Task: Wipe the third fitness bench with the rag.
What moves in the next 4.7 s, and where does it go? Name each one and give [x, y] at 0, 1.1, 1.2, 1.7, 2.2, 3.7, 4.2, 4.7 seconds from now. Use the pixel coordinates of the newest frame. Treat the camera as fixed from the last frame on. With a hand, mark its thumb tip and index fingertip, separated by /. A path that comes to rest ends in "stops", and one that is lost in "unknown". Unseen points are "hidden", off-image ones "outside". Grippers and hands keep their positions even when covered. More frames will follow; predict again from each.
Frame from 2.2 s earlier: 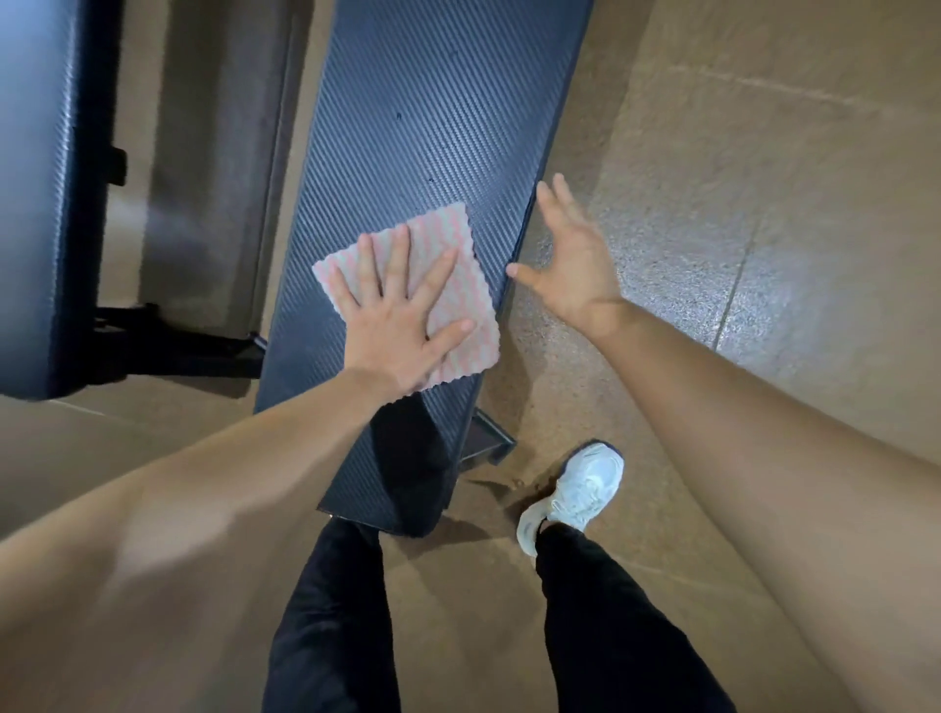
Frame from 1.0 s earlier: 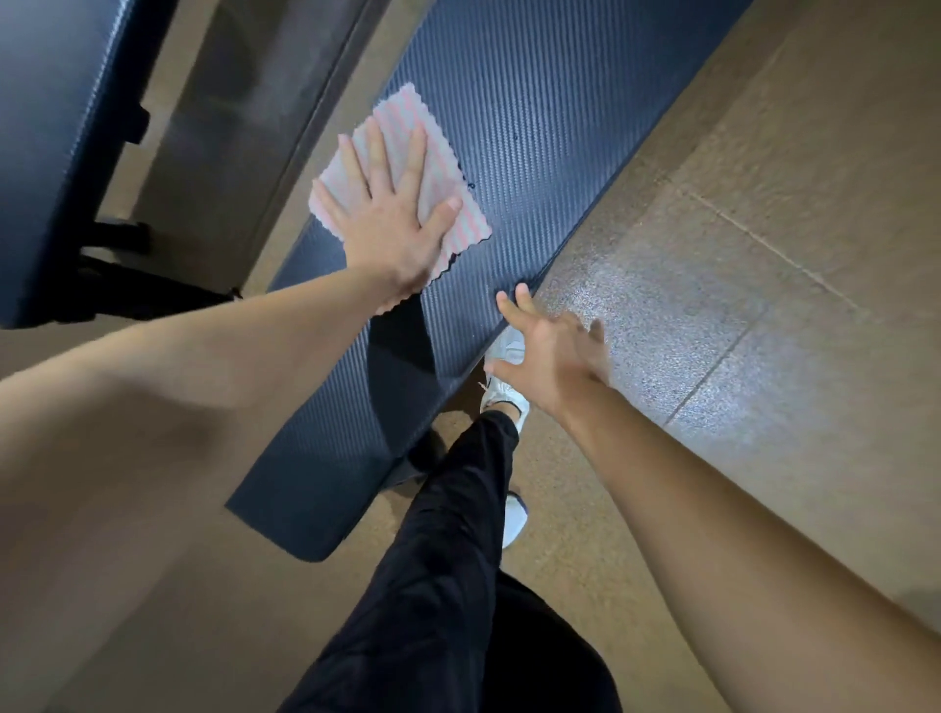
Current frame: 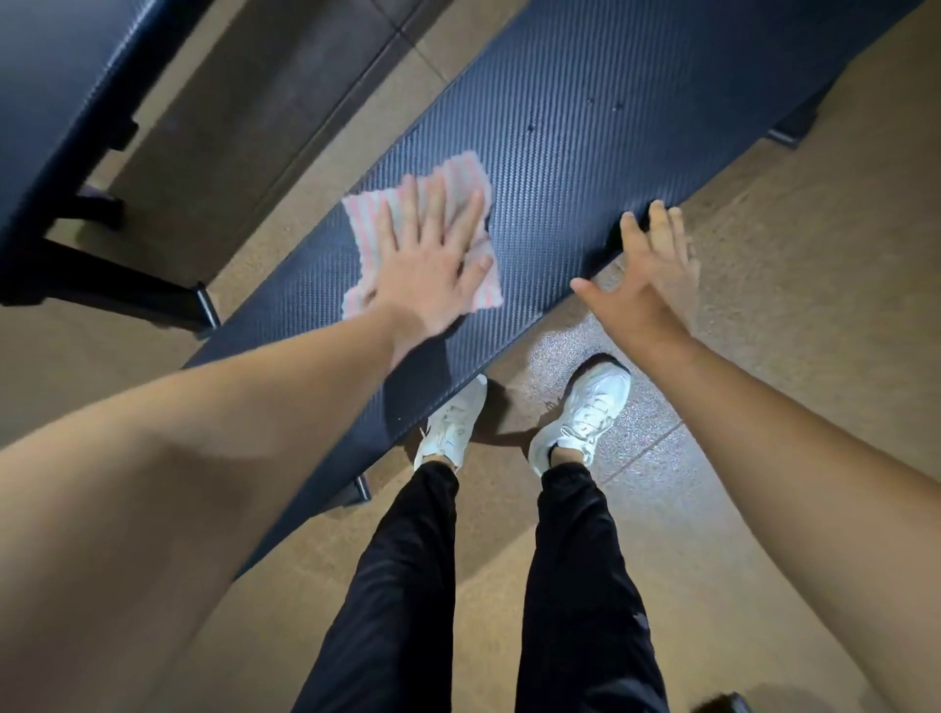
pink striped rag: [422, 240] [539, 88] [567, 132] [452, 150] [566, 65] [800, 6] outside outside
left hand: [485, 246]/[469, 188] [581, 110]/[550, 44] [607, 165]/[591, 93] [479, 163]/[413, 132] [609, 96]/[598, 25] [832, 59]/outside outside outside
right hand: [578, 276]/[635, 208] [664, 197]/[732, 112] [664, 196]/[731, 112] [658, 200]/[729, 113] [657, 197]/[723, 120] outside outside outside

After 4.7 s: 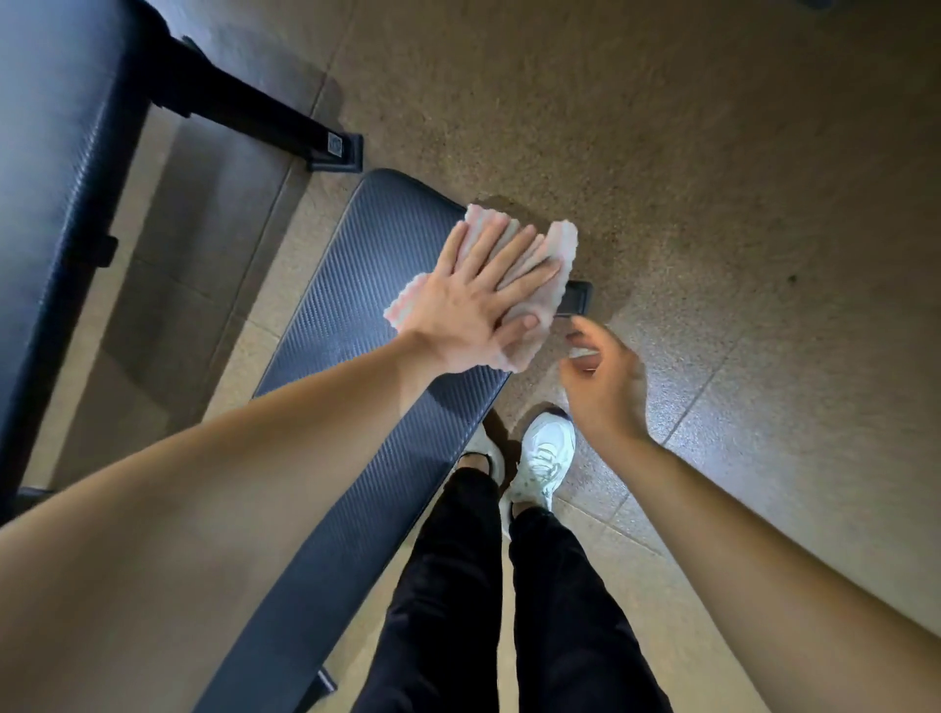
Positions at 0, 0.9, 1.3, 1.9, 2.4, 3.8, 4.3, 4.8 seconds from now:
pink striped rag: [493, 282] [413, 244] [400, 124] [465, 204] [333, 161] [233, 443] [167, 566] [141, 632]
left hand: [527, 315]/[545, 259] [388, 335]/[344, 283] [387, 335]/[343, 280] [391, 337]/[342, 280] [395, 337]/[343, 278] [308, 559]/[243, 543] [243, 669]/[180, 703] [247, 704]/outside
right hand: [569, 358]/[574, 317] [419, 237]/[400, 181] [410, 92]/[404, 87] [434, 181]/[469, 232] [354, 190]/[340, 190] [239, 431]/[241, 437] [172, 571]/[180, 565] [139, 625]/[149, 621]

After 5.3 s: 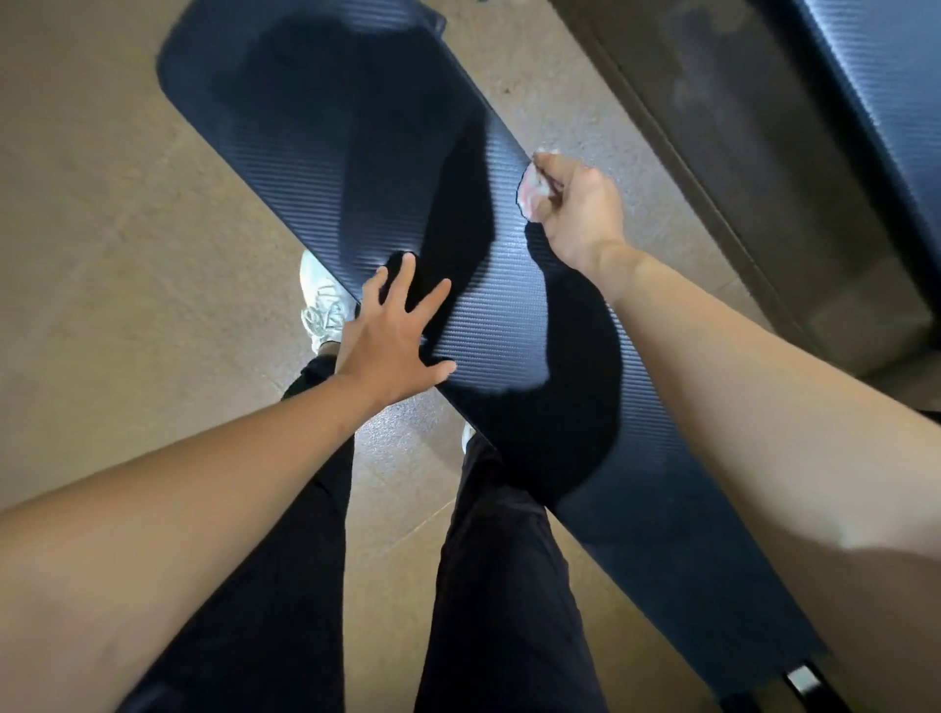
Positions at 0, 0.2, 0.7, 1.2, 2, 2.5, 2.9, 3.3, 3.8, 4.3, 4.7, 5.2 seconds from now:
pink striped rag: [535, 191] [503, 144] outside outside outside [178, 65] [217, 129] [272, 204] [324, 258] [371, 300] [448, 379] [537, 494]
left hand: [460, 363]/[445, 275] [429, 329]/[416, 264] [276, 148]/[227, 68] [156, 63]/[156, 34] outside [171, 88]/[161, 100] [232, 158]/[237, 169] [272, 206]/[301, 241] [322, 245]/[339, 302] [315, 261]/[307, 219] [356, 318]/[314, 233] [477, 488]/[517, 427]
right hand: [550, 199]/[526, 185] [520, 159]/[499, 150] outside/[382, 1] outside [312, 113]/[335, 12] [333, 165]/[354, 50] [335, 168]/[360, 65] [351, 284]/[375, 256] [363, 299]/[329, 293] [401, 344]/[383, 328] [484, 433]/[467, 411] [564, 531]/[557, 518]

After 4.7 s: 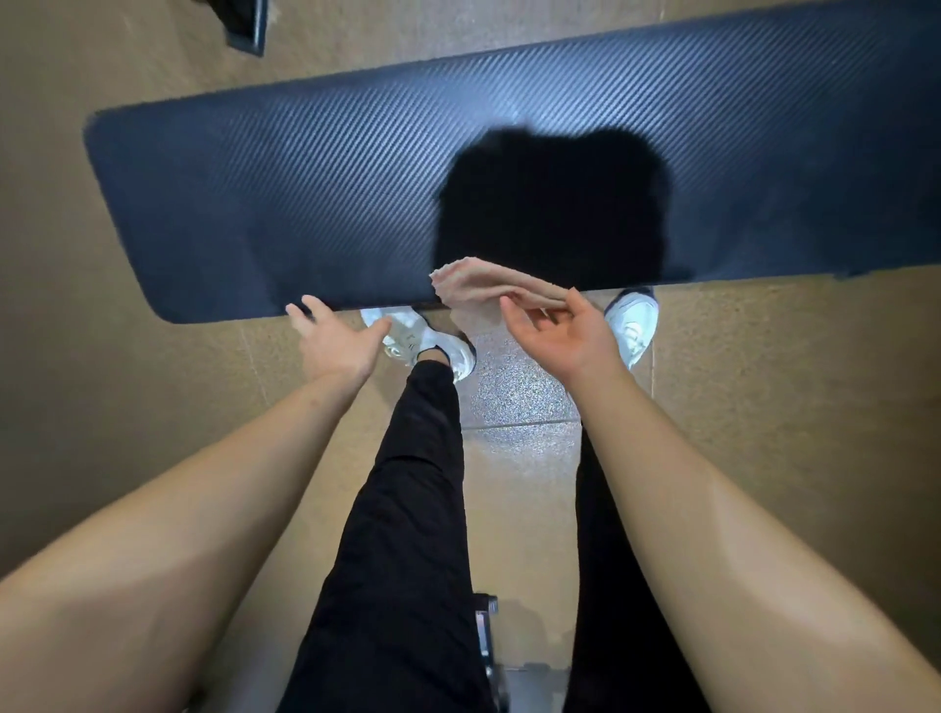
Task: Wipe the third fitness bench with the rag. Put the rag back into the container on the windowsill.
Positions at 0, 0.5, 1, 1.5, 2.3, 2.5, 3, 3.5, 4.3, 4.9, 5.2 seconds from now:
pink striped rag: [490, 284] [659, 280] [794, 276] [839, 274] outside outside outside outside outside outside outside
left hand: [388, 317]/[309, 299] [601, 330]/[576, 253] [640, 330]/[579, 265] [724, 270]/[689, 246] [910, 301]/outside outside outside/[937, 194] outside outside outside outside
right hand: [558, 287]/[533, 290] [722, 282]/[703, 279] [860, 271]/[820, 273] [908, 264]/[861, 272] outside outside outside outside outside outside outside

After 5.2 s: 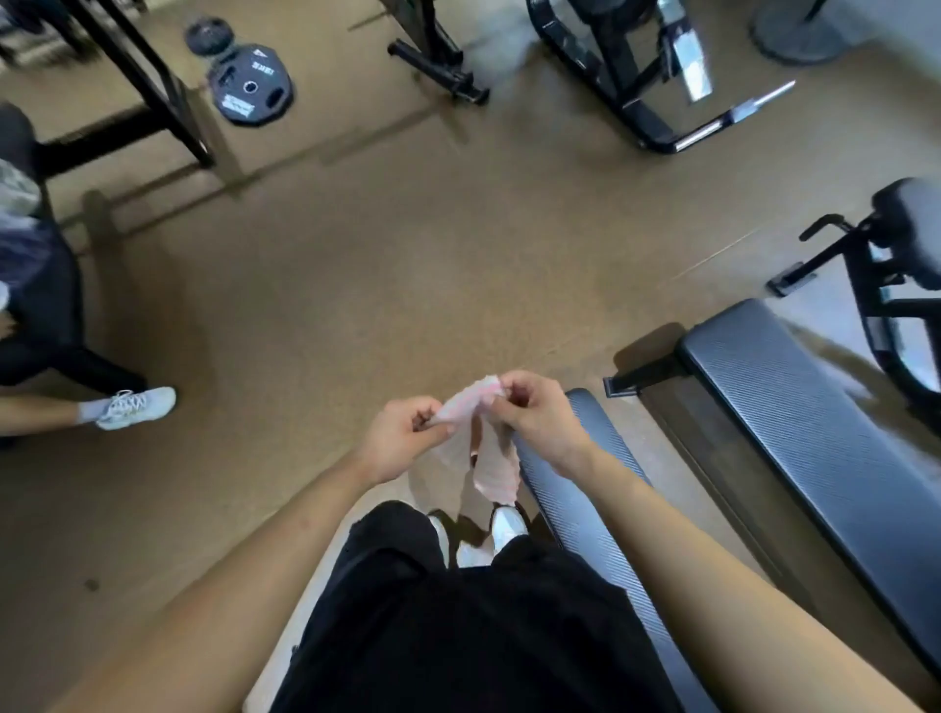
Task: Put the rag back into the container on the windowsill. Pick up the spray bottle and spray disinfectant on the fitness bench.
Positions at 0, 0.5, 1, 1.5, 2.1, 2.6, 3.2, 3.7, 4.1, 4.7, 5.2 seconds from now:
pink striped rag: [482, 434] [478, 292] [554, 230] [680, 155] [838, 66] outside outside outside outside outside outside
left hand: [454, 427]/[448, 432] [424, 223]/[422, 223] [574, 114]/[565, 118] [731, 33]/[734, 34] outside outside outside outside outside outside outside
right hand: [485, 401]/[494, 411] [486, 236]/[490, 219] [591, 168]/[590, 170] [729, 44]/[739, 30] outside outside outside outside outside outside outside

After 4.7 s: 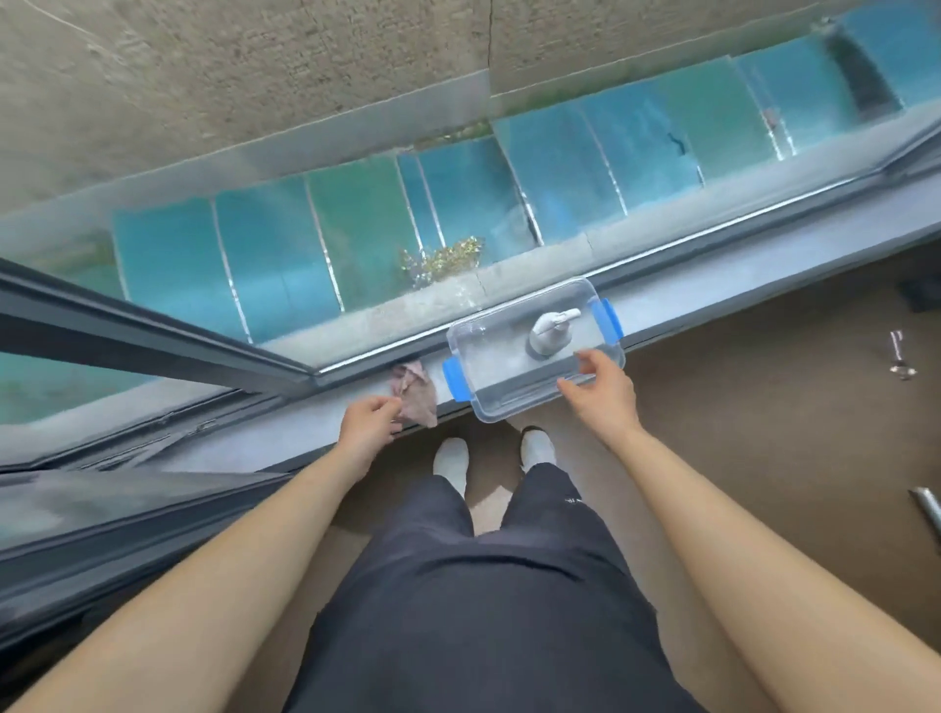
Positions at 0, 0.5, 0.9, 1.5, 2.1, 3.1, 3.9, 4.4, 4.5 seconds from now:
white and teal spray bottle: [550, 334] [542, 340] [560, 336] [651, 500] outside outside outside outside outside
left hand: [399, 402]/[405, 406] [464, 440]/[470, 433] [511, 397]/[491, 371] [598, 562]/[631, 473] outside outside outside outside outside
right hand: [562, 379]/[575, 353] [545, 328]/[556, 326] [632, 274]/[627, 291] [856, 522]/[804, 528] outside outside outside outside outside

